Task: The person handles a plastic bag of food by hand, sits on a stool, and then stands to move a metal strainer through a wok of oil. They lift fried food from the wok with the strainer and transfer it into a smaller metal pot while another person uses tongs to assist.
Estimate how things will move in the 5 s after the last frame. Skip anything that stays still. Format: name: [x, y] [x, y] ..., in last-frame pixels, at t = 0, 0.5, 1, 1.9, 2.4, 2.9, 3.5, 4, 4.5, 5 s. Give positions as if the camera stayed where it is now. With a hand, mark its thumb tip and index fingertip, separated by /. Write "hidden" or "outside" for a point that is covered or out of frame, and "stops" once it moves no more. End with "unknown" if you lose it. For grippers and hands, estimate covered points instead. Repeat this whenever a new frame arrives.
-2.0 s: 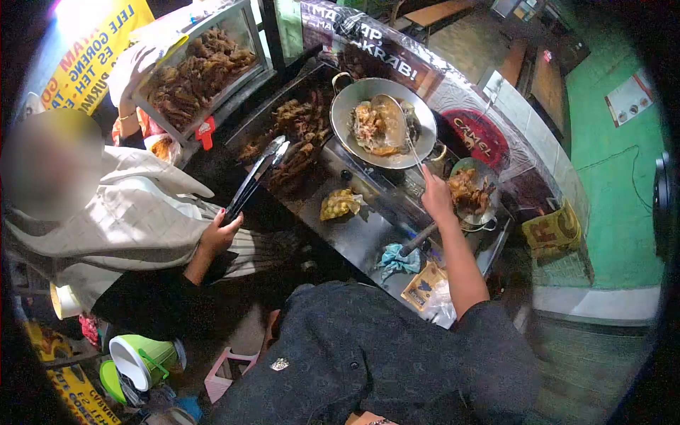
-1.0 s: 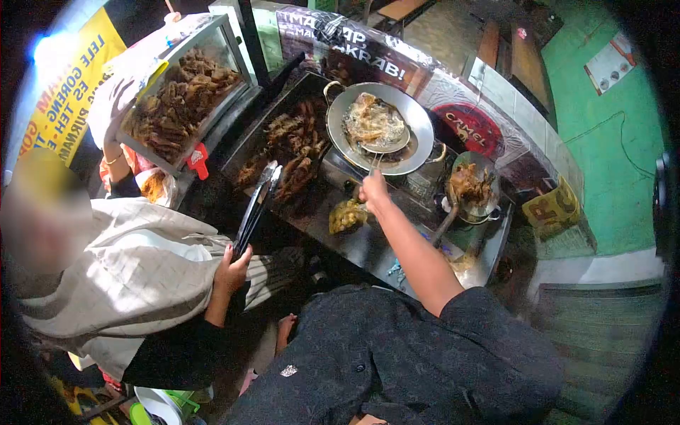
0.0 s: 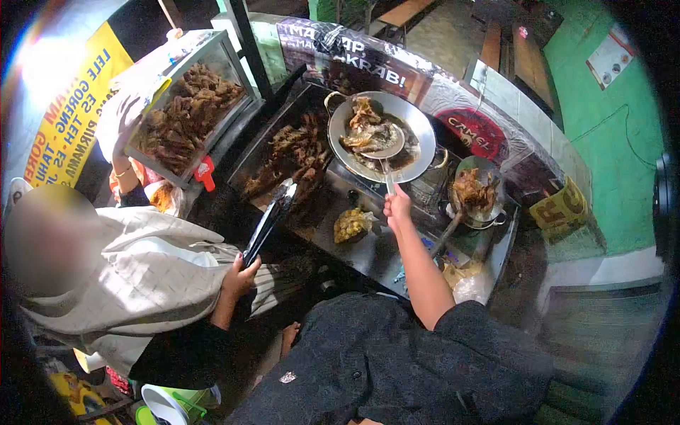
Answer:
metal mesh strainer with steel handle: [381, 142] [374, 148] [397, 149] [477, 160] [540, 193] [518, 199] [505, 195] [513, 191] [516, 192] [519, 195]
batch of fried chicken pieces: [362, 125] [360, 130] [378, 135] [463, 141] [529, 184] [511, 192] [494, 204] [494, 200] hidden hidden
left hand: [246, 265]/[252, 257] [248, 267]/[256, 259] [280, 296]/[284, 288] [338, 281]/[338, 285] [439, 263]/[432, 264] [435, 261]/[431, 264] [437, 261]/[433, 265] [439, 260]/[434, 258] [444, 263]/[436, 259] [446, 267]/[438, 264]
right hand: [387, 197]/[392, 181] [389, 206]/[391, 190] [417, 221]/[417, 205] [492, 240]/[490, 220] [548, 259]/[551, 243] [510, 259]/[518, 239] [491, 275]/[500, 251] [503, 279]/[511, 254] [505, 284]/[517, 259] [509, 289]/[517, 264]

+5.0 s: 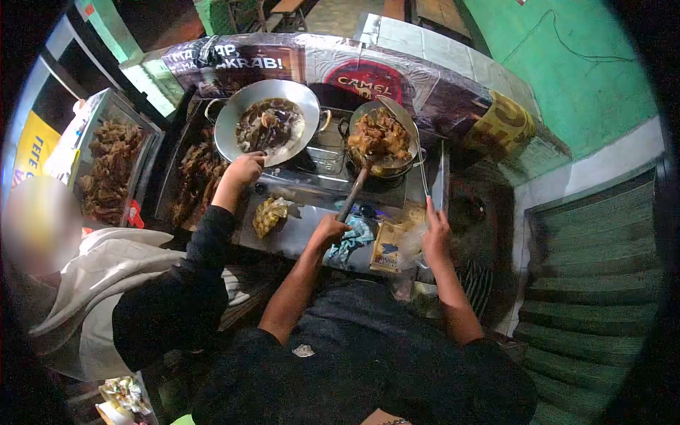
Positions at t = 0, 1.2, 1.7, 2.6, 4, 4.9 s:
metal mesh strainer with steel handle: [404, 122] [413, 117] [423, 121] [425, 121] [418, 124] [423, 128]
left hand: [353, 226]/[343, 226] [354, 229]/[344, 230] [337, 206]/[337, 202] [377, 160]/[374, 160] [331, 219]/[327, 220] [351, 228]/[343, 227]

